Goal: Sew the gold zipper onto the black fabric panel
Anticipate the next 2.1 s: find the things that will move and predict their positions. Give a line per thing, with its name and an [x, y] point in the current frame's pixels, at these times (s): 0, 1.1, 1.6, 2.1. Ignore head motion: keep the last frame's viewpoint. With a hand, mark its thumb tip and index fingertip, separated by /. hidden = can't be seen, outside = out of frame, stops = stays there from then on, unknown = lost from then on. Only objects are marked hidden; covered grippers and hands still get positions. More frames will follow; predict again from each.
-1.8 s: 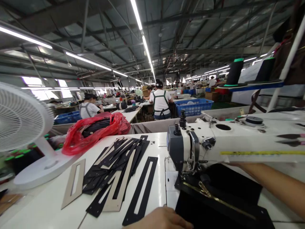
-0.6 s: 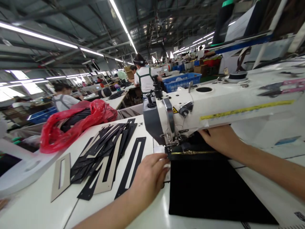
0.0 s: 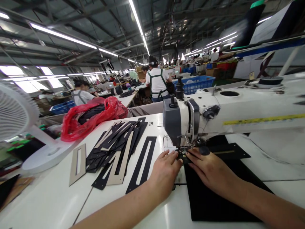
black fabric panel with gold zipper and slotted trim: [220, 181] [220, 180] [219, 177] [217, 172]
left hand: [180, 164]/[183, 161] [183, 163]/[184, 163] [180, 159]/[183, 160] [180, 156]/[182, 158]

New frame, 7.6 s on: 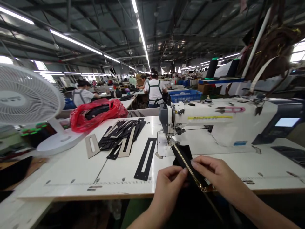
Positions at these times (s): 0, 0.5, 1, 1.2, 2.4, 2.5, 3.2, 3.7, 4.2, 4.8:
black fabric panel with gold zipper: [191, 177] [195, 176] [186, 169] [184, 167] [188, 165] [190, 164] [190, 163] stops
black slotted zipper trim: [146, 157] [146, 157] [146, 157] [146, 157] [151, 166] [153, 170] [165, 165] [173, 164] [171, 159] [173, 161]
left hand: [191, 168]/[190, 173] [169, 158]/[169, 166] [168, 181]/[165, 152] [179, 190]/[170, 152] [149, 211]/[153, 164] [147, 204]/[154, 167] [155, 156]/[163, 148] [169, 157]/[172, 155] [167, 157]/[171, 152] [167, 156]/[171, 152]
right hand: [193, 160]/[188, 163] [208, 146]/[214, 154] [191, 150]/[192, 144] [190, 149]/[191, 141] [176, 160]/[170, 150] [177, 160]/[171, 149] [178, 162]/[172, 150] [177, 161]/[171, 148] [176, 159]/[169, 149] [179, 161]/[171, 149]

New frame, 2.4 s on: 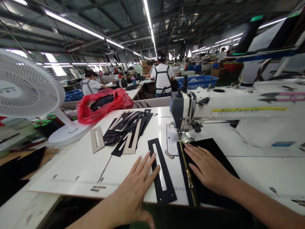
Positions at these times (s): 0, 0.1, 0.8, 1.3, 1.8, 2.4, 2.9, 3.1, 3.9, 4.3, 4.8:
black fabric panel with gold zipper: [208, 172] [211, 171] [211, 168] [209, 165] [207, 164] [208, 166] [207, 161] [206, 156] [204, 150] [204, 154] [205, 156]
black slotted zipper trim: [161, 169] [163, 175] [179, 172] [188, 168] [186, 162] [188, 164] [187, 162] [188, 157] [187, 151] [187, 155] [187, 156]
left hand: [159, 226]/[163, 168] [157, 215]/[164, 173] [165, 159]/[175, 150] [182, 159]/[186, 155] [179, 158]/[185, 152] [180, 157]/[185, 152] [183, 155]/[186, 150] [182, 149]/[186, 146] [184, 145]/[186, 143] [183, 147]/[186, 144] [179, 150]/[185, 145]
right hand: [191, 163]/[184, 149] [192, 163]/[184, 149] [194, 165]/[186, 150] [193, 164]/[185, 148] [191, 162]/[183, 148] [195, 165]/[185, 150] [195, 164]/[185, 150] [194, 157]/[184, 143] [195, 154]/[185, 139] [194, 154]/[184, 139] [193, 153]/[185, 138]

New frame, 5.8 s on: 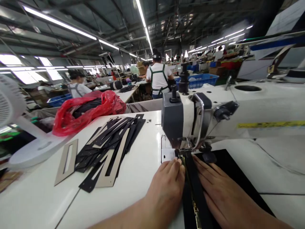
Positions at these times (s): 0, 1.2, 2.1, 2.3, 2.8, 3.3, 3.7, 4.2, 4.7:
black fabric panel with gold zipper: [217, 190] [220, 194] [222, 180] [218, 173] [217, 164] [215, 163] [216, 164] [221, 170] [218, 164]
black slotted zipper trim: [192, 191] [193, 199] [190, 183] [189, 175] [187, 163] [187, 162] [188, 161] [185, 162] [185, 156]
left hand: [183, 176]/[187, 166] [183, 172]/[187, 168] [184, 176]/[188, 173] [183, 170]/[185, 169] [179, 170]/[184, 167] [181, 175]/[188, 169] [182, 178]/[188, 172] [186, 187]/[190, 182] [186, 175]/[186, 173]
right hand: [203, 188]/[186, 166] [200, 184]/[185, 164] [202, 185]/[185, 165] [199, 177]/[183, 159] [193, 172]/[184, 157] [194, 158]/[189, 161] [191, 150]/[192, 157] [208, 193]/[188, 181] [204, 179]/[187, 174]

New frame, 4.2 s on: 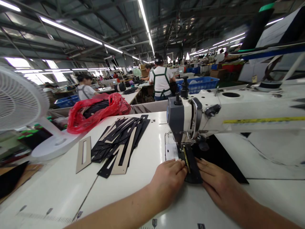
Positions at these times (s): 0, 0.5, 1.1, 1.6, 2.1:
black fabric panel with gold zipper: [214, 159] [213, 155] [211, 149] [208, 146] [208, 145]
black slotted zipper trim: [186, 153] [186, 149] [185, 148] stops
left hand: [187, 172]/[190, 169] [186, 164]/[187, 164] [182, 160]/[186, 158] [183, 157]/[184, 157] [182, 157]/[184, 156]
right hand: [204, 177]/[189, 168] [201, 167]/[187, 163] [198, 158]/[187, 155] [195, 156]/[185, 152] [193, 155]/[185, 150]

